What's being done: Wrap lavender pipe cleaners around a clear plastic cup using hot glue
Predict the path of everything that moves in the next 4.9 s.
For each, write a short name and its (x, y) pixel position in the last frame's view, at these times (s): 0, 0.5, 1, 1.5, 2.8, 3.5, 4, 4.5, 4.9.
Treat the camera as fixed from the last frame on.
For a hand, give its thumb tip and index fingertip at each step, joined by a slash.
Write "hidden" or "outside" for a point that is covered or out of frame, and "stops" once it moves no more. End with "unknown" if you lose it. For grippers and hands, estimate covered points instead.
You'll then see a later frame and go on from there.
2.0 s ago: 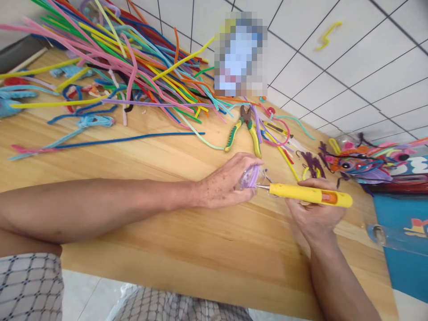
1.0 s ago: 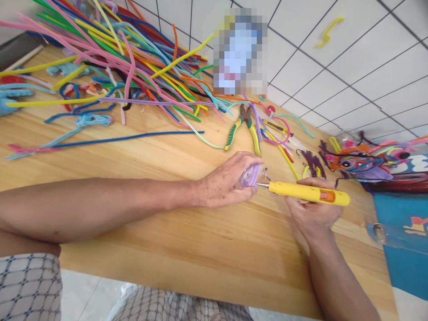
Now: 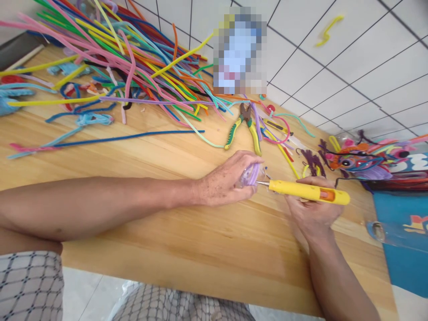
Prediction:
yellow hot glue gun: (308, 192) (308, 192) (308, 194) (308, 193) (309, 194) (318, 193) (349, 205) (367, 212) (375, 215)

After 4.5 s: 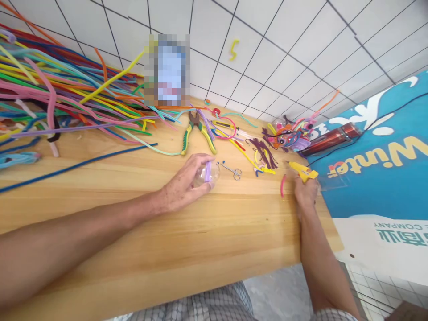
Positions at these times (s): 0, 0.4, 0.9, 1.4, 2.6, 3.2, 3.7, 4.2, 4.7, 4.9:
long lavender pipe cleaner: hidden hidden hidden hidden (254, 106) (238, 152) (238, 143) stops
right hand: (296, 173)/(300, 174) (297, 171)/(301, 166) (243, 137)/(242, 140) (239, 120)/(241, 128) (269, 127)/(270, 135) (221, 171)/(222, 173) (216, 175)/(218, 175) stops

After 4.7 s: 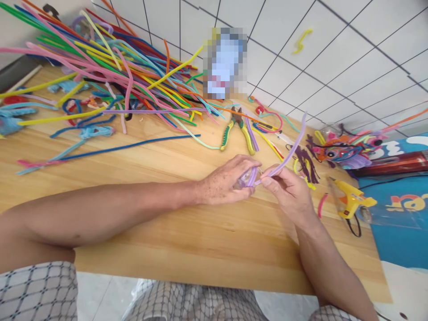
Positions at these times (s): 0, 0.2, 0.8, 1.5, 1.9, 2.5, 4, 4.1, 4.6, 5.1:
long lavender pipe cleaner: (294, 150) (297, 148) (303, 141) (312, 137) (315, 135) (318, 134) (264, 145) (262, 143) (256, 145) (256, 146)
left hand: (251, 190)/(264, 169) (251, 190)/(264, 169) (251, 190)/(263, 170) (251, 190)/(264, 170) (250, 190)/(264, 171) (250, 191)/(264, 171) (250, 192)/(266, 159) (250, 192)/(267, 158) (251, 192)/(267, 170) (250, 191)/(266, 170)
right hand: (260, 178)/(259, 179) (260, 179)/(260, 181) (258, 178)/(258, 181) (258, 179)/(258, 181) (258, 178)/(258, 180) (259, 178)/(258, 181) (255, 179)/(262, 168) (256, 179)/(259, 169) (256, 179)/(257, 171) (255, 180)/(256, 172)

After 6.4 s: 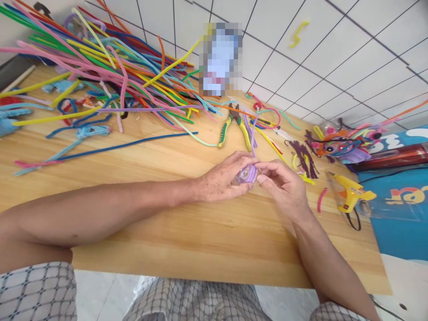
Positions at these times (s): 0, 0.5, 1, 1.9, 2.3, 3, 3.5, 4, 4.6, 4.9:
left hand: (249, 187)/(262, 166) (248, 189)/(263, 169) (248, 188)/(262, 169) (248, 190)/(258, 168) (248, 191)/(258, 164) (245, 189)/(258, 162) (243, 190)/(258, 164) (253, 183)/(252, 155) (252, 182)/(251, 159) (251, 183)/(251, 159)
right hand: (255, 176)/(254, 169) (256, 176)/(255, 170) (256, 176)/(255, 171) (254, 177)/(252, 169) (253, 178)/(252, 169) (254, 176)/(253, 168) (254, 176)/(252, 168) (251, 182)/(262, 158) (246, 184)/(252, 169) (246, 185)/(247, 171)

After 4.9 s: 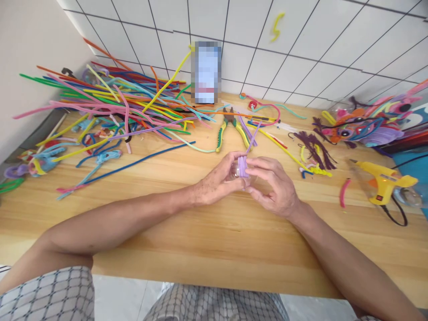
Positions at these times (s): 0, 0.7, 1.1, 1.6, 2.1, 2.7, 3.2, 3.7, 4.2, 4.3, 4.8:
long lavender pipe cleaner: (251, 145) (251, 146) (252, 146) (258, 147) (259, 147) (260, 147) (262, 146) (261, 146) (261, 147) (261, 147) (255, 146)

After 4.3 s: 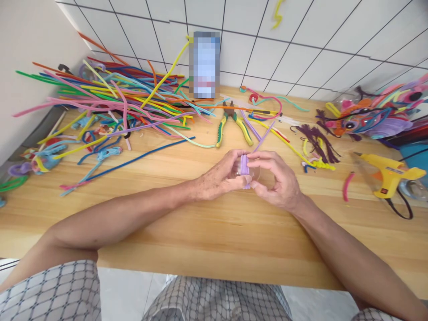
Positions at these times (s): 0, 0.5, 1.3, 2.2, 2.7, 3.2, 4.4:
long lavender pipe cleaner: (262, 140) (256, 140) (265, 136) (262, 138) (278, 147) (267, 140) (241, 134)
left hand: (252, 180)/(252, 158) (247, 185)/(255, 157) (244, 184)/(259, 157) (253, 182)/(258, 156) (252, 181)/(259, 157) (252, 182)/(260, 158) (249, 154)/(245, 156)
right hand: (248, 180)/(245, 167) (251, 173)/(250, 163) (252, 166)/(254, 157) (251, 166)/(250, 150) (255, 165)/(259, 158) (251, 165)/(252, 155) (247, 172)/(253, 153)

